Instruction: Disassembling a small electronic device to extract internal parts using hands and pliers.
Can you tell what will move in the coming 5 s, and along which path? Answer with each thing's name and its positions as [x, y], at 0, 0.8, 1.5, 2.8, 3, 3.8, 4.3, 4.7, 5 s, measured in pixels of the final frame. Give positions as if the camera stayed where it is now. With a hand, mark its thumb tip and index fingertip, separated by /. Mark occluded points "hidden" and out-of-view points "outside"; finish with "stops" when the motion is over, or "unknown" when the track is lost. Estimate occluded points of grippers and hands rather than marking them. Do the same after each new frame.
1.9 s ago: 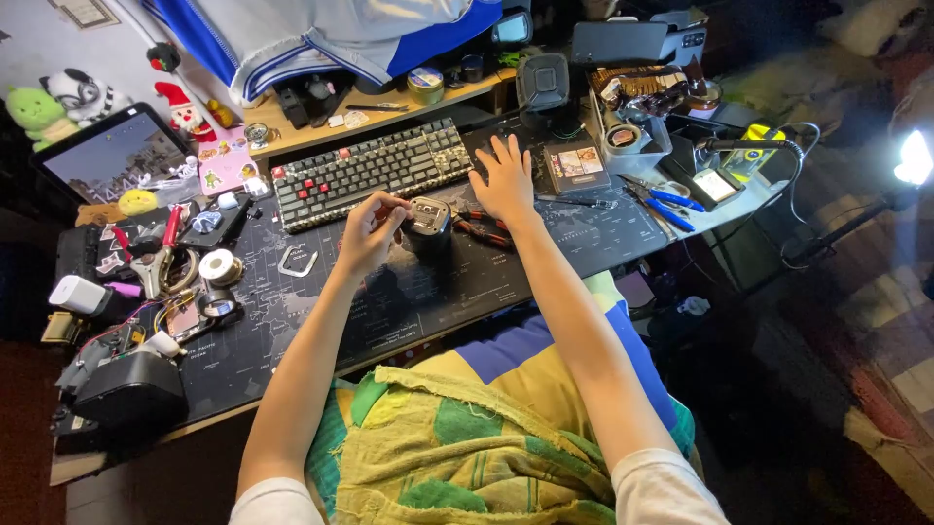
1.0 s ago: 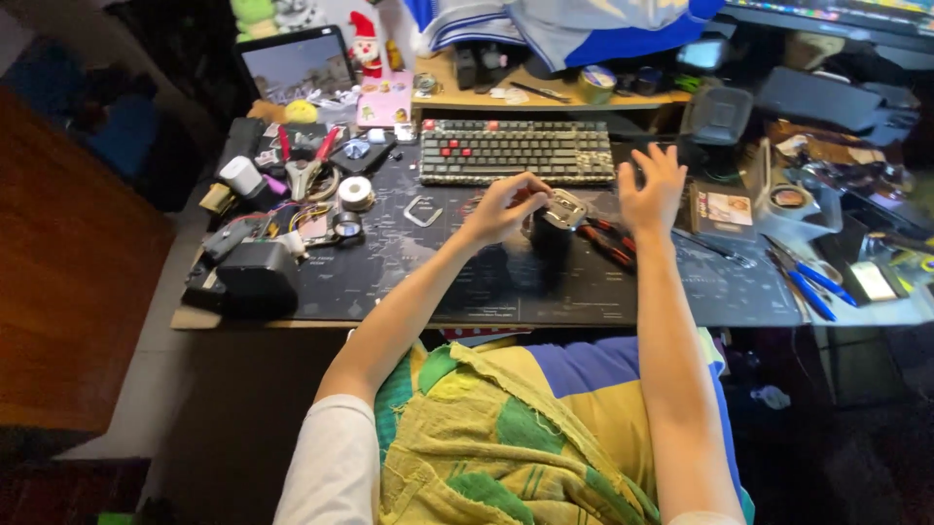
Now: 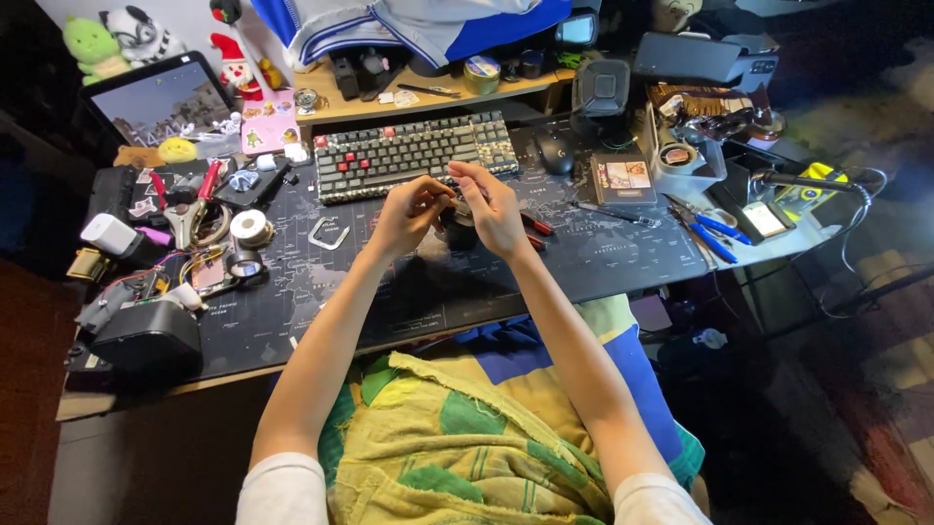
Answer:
right hand: [463, 177]/[448, 162] [474, 194]/[455, 179] stops

